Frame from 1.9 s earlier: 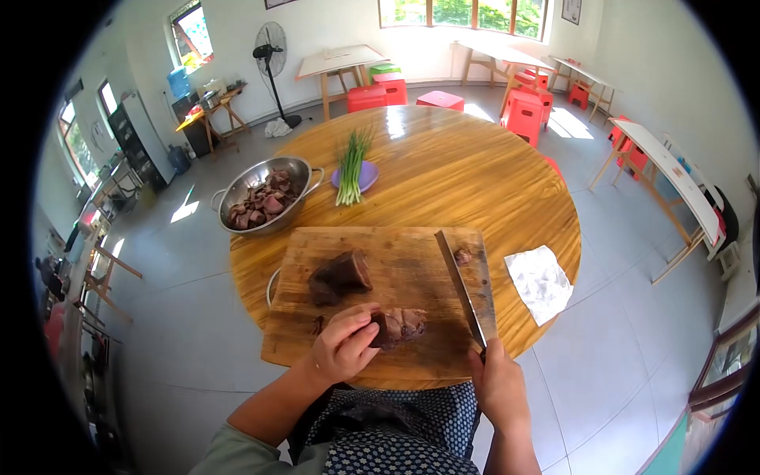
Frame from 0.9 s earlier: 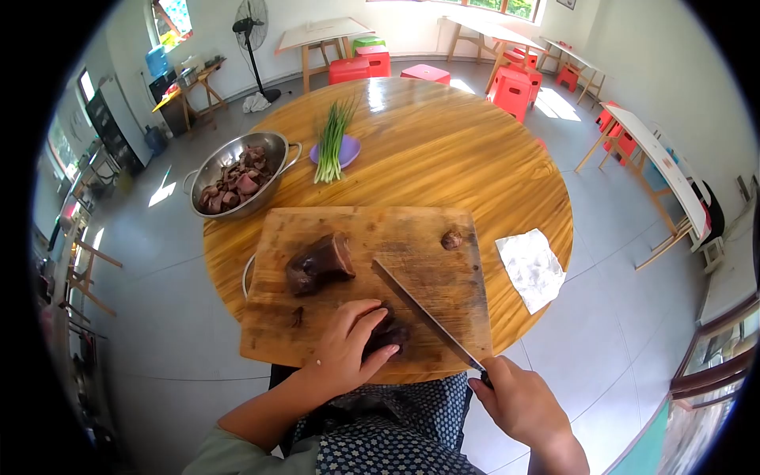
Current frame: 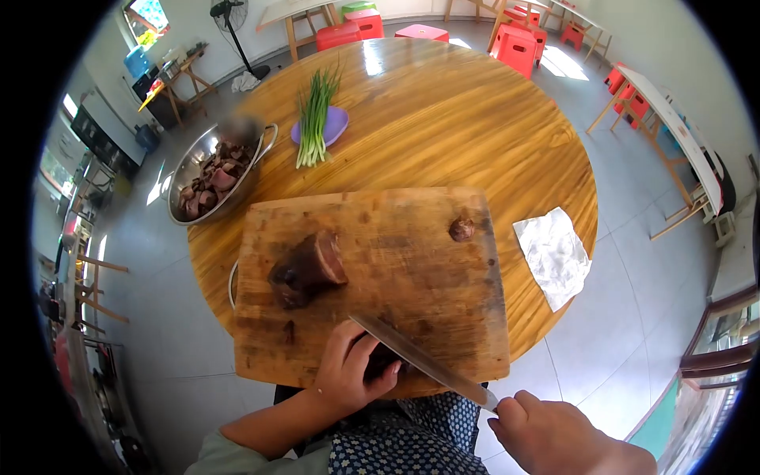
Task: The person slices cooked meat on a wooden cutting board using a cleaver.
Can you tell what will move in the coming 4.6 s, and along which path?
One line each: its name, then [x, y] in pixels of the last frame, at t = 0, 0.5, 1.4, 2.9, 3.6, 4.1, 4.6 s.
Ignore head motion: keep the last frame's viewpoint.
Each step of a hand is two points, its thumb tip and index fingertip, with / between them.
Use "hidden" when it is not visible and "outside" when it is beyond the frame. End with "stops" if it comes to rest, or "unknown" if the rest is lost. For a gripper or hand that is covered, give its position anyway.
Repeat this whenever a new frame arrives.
steel cleaver with black handle: [424, 362] [400, 340] [420, 345] [420, 357] [413, 347] [402, 341] [388, 330]
right hand: [503, 435]/[505, 405] [470, 406]/[488, 392] [483, 403]/[500, 392] [513, 410]/[500, 391] [493, 401]/[494, 387] [479, 401]/[491, 388] [457, 388]/[469, 376]

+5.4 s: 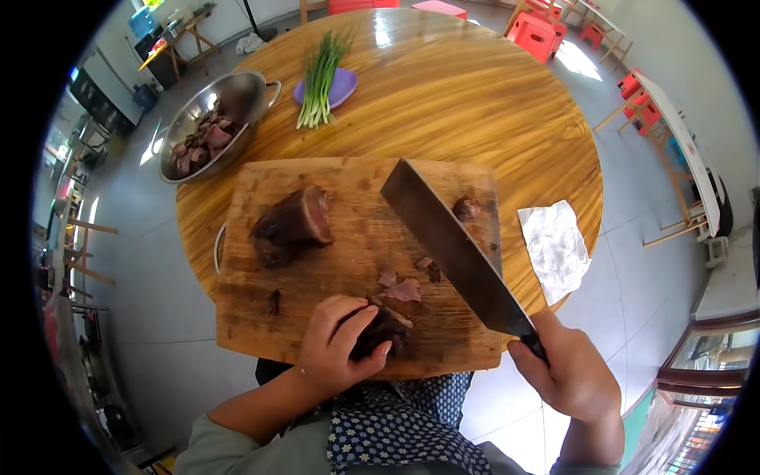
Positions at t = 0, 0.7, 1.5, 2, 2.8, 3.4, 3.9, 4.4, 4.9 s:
steel cleaver with black handle: [458, 254] [424, 278] [390, 331] [394, 328] [384, 311] [414, 273] [399, 314] [413, 351] [387, 320]
right hand: [510, 353]/[528, 347] [483, 346]/[496, 338] [484, 400]/[478, 387] [492, 392]/[476, 369] [442, 374]/[462, 362] [476, 352]/[494, 339] [469, 401]/[488, 384] [503, 414]/[491, 386] [460, 396]/[482, 385]

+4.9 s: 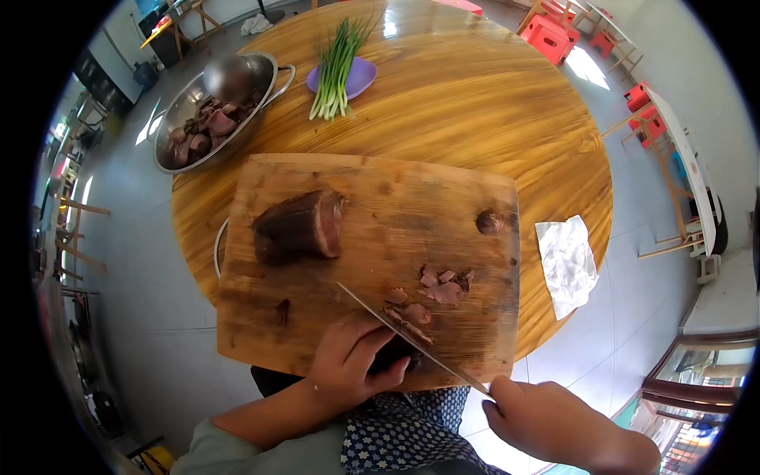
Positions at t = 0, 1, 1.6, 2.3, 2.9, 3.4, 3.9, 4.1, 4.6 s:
steel cleaver with black handle: [412, 341] [395, 331] [399, 314] [457, 335] [402, 352] [424, 364] [380, 319] [425, 345] [404, 329]
smaller dark chunk of cooked meat: [391, 349] [387, 357] [379, 361] [386, 359] [385, 356] [383, 356] [384, 350] stops
left hand: [400, 361]/[392, 329] [394, 359]/[385, 338] [394, 362]/[382, 342] [396, 363]/[385, 347] [396, 362]/[387, 335] [394, 362]/[387, 333] [392, 360]/[380, 330] stops
right hand: [486, 417]/[505, 405] [459, 386]/[472, 374] [457, 360]/[470, 343] [500, 408]/[513, 402] [473, 423]/[491, 411] [507, 426]/[498, 401] [450, 383]/[469, 375] [492, 413]/[510, 406] [463, 391]/[478, 380]

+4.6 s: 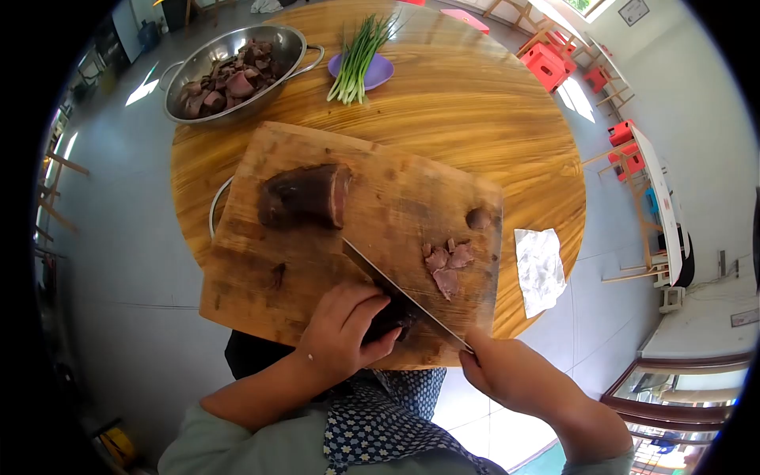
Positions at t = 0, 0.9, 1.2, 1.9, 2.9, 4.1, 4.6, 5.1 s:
steel cleaver with black handle: [406, 299] [470, 260] [427, 293] [400, 325] [366, 281] [456, 268] [407, 310] [412, 328]
right hand: [461, 359]/[473, 351] [503, 340]/[512, 339] [480, 373]/[493, 360] [461, 398]/[478, 389] [430, 342]/[445, 335] [494, 355]/[504, 344] [463, 383]/[478, 369] [487, 376]/[480, 359]

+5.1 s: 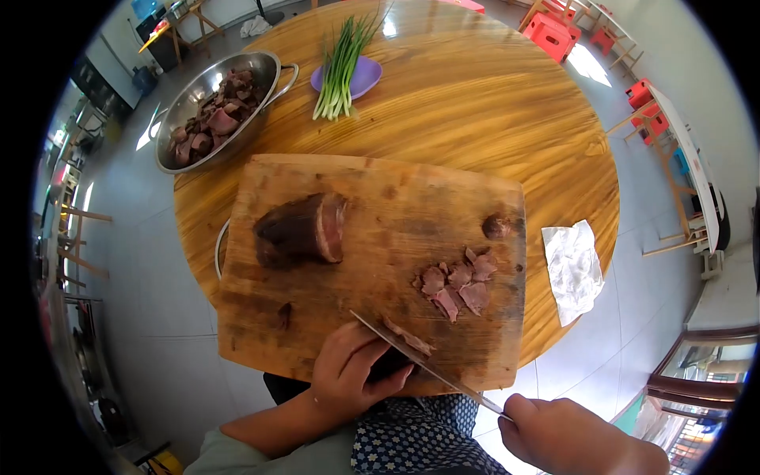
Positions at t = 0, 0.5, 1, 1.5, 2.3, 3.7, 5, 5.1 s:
steel cleaver with black handle: [425, 366] [426, 364] [424, 359] [435, 358] [467, 308] [434, 324] [381, 337] [382, 337]
left hand: [401, 364]/[389, 337] [401, 363]/[386, 335] [398, 362]/[382, 339] [396, 362]/[379, 342] [400, 368]/[379, 349] [394, 364]/[389, 340] [389, 364]/[385, 335] [389, 363]/[384, 334]
right hand: [507, 415]/[501, 395] [508, 424]/[497, 397] [489, 422]/[507, 413] [495, 416]/[511, 406] [505, 384]/[511, 373] [473, 380]/[483, 379] [456, 400]/[472, 393] [455, 399]/[473, 391]

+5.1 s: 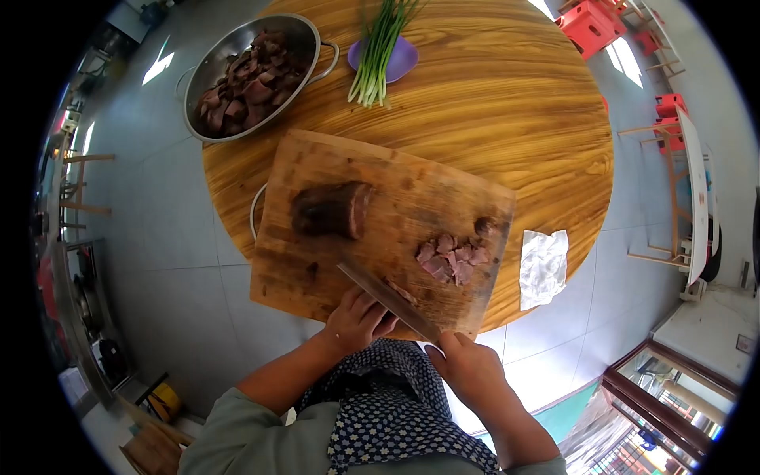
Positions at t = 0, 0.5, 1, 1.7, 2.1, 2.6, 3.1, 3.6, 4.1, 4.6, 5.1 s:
steel cleaver with black handle: [391, 302] [402, 303] [395, 298] [393, 294] [392, 290] [382, 285] [368, 272] [413, 290] [395, 304] [404, 309] [397, 294]
right hand: [433, 352]/[445, 348] [450, 351]/[462, 349] [442, 343]/[454, 341] [438, 337]/[446, 334] [433, 332]/[443, 326] [426, 328]/[433, 321] [415, 320]/[425, 311] [444, 348]/[458, 342] [438, 354]/[450, 349] [452, 355]/[463, 355] [439, 337]/[449, 331]

